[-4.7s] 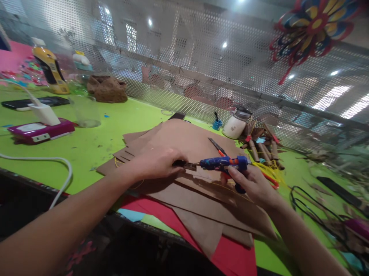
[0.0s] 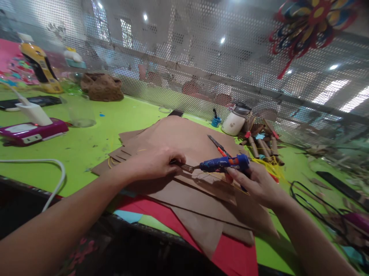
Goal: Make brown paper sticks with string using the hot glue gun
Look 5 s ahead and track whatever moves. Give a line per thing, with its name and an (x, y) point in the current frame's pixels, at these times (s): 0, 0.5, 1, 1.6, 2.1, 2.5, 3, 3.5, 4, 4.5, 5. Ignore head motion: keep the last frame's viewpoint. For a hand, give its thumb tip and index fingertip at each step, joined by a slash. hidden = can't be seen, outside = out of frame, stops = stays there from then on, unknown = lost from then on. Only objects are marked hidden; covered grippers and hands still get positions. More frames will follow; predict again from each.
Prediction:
blue hot glue gun: (226, 164) (224, 164) (230, 164) (234, 160) (234, 159) (234, 158) (227, 170) (221, 175) (227, 168) (230, 168) (233, 170)
small dark brown strip: (186, 167) (187, 170) (187, 165) (194, 165) (194, 163) (195, 161) (192, 158) (192, 154) (191, 156) (189, 165) (189, 174)
thin yellow string: (212, 180) (213, 180) (214, 179) (224, 182) (225, 181) (225, 182) (212, 179) (133, 159) (212, 175) (212, 188) (213, 193)
left hand: (181, 169)/(183, 167) (181, 170)/(185, 170) (180, 166)/(183, 166) (183, 163)/(189, 167) (185, 163)/(188, 165) (185, 161)/(188, 162) (180, 165)/(184, 163) (180, 163)/(184, 159) (182, 161)/(182, 161) (184, 168)/(189, 173) (189, 178)/(189, 184)
right hand: (228, 170)/(230, 179) (226, 172)/(222, 173) (232, 171)/(231, 175) (237, 165)/(238, 179) (237, 164)/(240, 181) (236, 165)/(230, 174) (227, 179)/(222, 168) (225, 182)/(221, 168) (229, 179)/(224, 166) (230, 176)/(227, 178) (232, 179)/(229, 180)

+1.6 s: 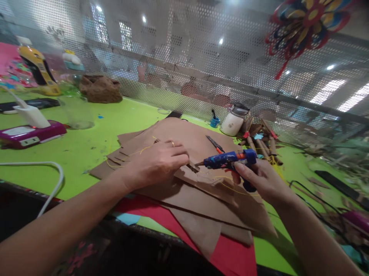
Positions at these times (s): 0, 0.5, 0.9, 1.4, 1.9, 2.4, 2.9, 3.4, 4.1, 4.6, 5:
blue hot glue gun: (232, 160) (232, 160) (232, 159) (225, 171) (219, 175) (225, 169) (228, 168) (231, 170) (233, 170) (226, 173) (227, 178)
small dark brown strip: (192, 166) (192, 164) (193, 162) (190, 159) (190, 155) (190, 157) (187, 166) (187, 175) (187, 175) (188, 187) (187, 198)
thin yellow string: (222, 182) (223, 182) (223, 182) (210, 179) (131, 160) (210, 176) (210, 188) (212, 193) (213, 193) (214, 200) (211, 207)
left hand: (181, 164)/(187, 168) (183, 164)/(186, 166) (183, 162)/(186, 163) (179, 166)/(182, 164) (178, 164)/(183, 160) (180, 162)/(180, 162) (182, 169)/(187, 174) (187, 179)/(187, 185) (185, 180)/(187, 184) (188, 194)/(188, 194) (183, 202)/(185, 201)
right hand: (235, 165)/(236, 179) (235, 164)/(238, 182) (233, 165)/(228, 174) (225, 180)/(220, 168) (223, 183)/(218, 169) (227, 180)/(222, 167) (228, 176)/(225, 178) (230, 179)/(227, 181) (233, 179)/(229, 178) (229, 180)/(230, 192) (233, 183)/(227, 189)

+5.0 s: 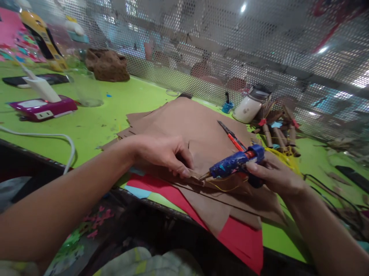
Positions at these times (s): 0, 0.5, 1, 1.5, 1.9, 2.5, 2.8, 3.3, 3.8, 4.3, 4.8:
blue hot glue gun: (239, 163) (240, 161) (236, 160) (253, 138) (273, 131) (247, 125) (231, 128) (235, 124) (238, 128) (247, 135) (247, 135)
small dark brown strip: (196, 179) (198, 179) (197, 174) (197, 167) (198, 150) (193, 161) (193, 162) (193, 160) (194, 161) (198, 161) (192, 167)
thin yellow string: (221, 189) (222, 189) (222, 186) (224, 179) (225, 173) (220, 178) (220, 178) (217, 176) (217, 177) (222, 173) (216, 170)
left hand: (192, 182)/(194, 181) (191, 181)/(195, 179) (195, 179)/(197, 178) (193, 171)/(193, 169) (194, 157)/(193, 155) (186, 164)/(187, 163) (187, 164)/(187, 164) (186, 163)/(186, 163) (187, 163)/(188, 162) (193, 163)/(193, 163) (188, 168)/(186, 167)
right hand: (246, 168)/(237, 174) (247, 165)/(236, 170) (242, 165)/(236, 176) (257, 141)/(247, 151) (263, 133)/(264, 133) (239, 133)/(246, 133) (228, 136)/(233, 134) (237, 132)/(236, 127) (233, 134)/(240, 132) (222, 144)/(214, 142) (234, 169)/(228, 165)

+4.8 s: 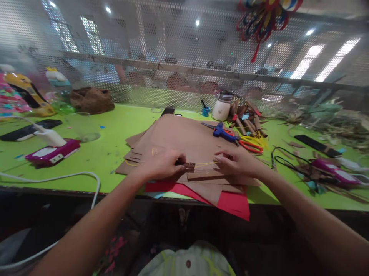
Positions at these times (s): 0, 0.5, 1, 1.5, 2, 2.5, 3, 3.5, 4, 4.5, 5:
folded brown paper sheet: (193, 174) (193, 174) (193, 175) (192, 170) (192, 167) (195, 167) (196, 168) (197, 169) stops
thin yellow string: (206, 163) (209, 169) (239, 167) (142, 166) (144, 165) (144, 166) (145, 165) (145, 165) (146, 164) (147, 164) (150, 162)
right hand: (218, 159)/(214, 158) (230, 163)/(228, 163) (203, 178)/(204, 181) (198, 166)/(200, 170) (197, 166)/(198, 170) (202, 166)/(201, 168) (205, 173)/(205, 172) (206, 172)/(207, 172) (209, 168)/(209, 171) (211, 166)/(209, 168) (211, 167)/(213, 172)

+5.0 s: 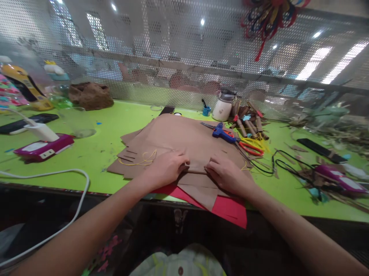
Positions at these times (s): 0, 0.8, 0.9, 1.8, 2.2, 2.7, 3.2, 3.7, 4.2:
folded brown paper sheet: (195, 170) (199, 168) (200, 168) (198, 165) (198, 163) (199, 161) (198, 158) stops
left hand: (187, 165)/(187, 169) (189, 169)/(187, 171) (190, 168)/(188, 169) (188, 162)/(184, 169) (190, 161)/(190, 162) (190, 159)/(193, 156) (185, 159)/(189, 152) (187, 155)/(189, 158) (187, 155)/(188, 155)
right hand: (207, 169)/(209, 174) (237, 169)/(235, 171) (233, 167)/(232, 169) (213, 169)/(214, 172) (214, 164)/(213, 170) (212, 166)/(213, 169) (213, 161)/(214, 166) (214, 156)/(218, 164) (214, 159)/(214, 164)

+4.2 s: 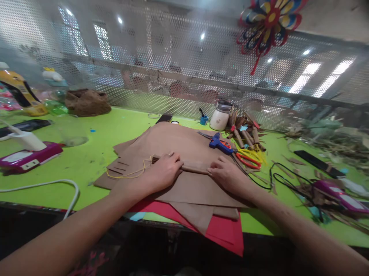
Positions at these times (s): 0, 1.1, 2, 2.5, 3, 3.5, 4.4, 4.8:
folded brown paper sheet: (194, 169) (194, 164) (186, 156) (189, 149) (191, 136) (187, 140) (194, 145) (197, 143)
thin yellow string: (136, 172) (133, 169) hidden hidden (114, 161) (124, 159) (122, 164) (123, 163)
right hand: (211, 173)/(211, 178) (208, 168)/(209, 173) (200, 163)/(199, 164) (205, 163)/(206, 161) (214, 152)/(208, 141) (203, 158)/(201, 147) (205, 160)/(201, 162) (208, 155)/(205, 157)

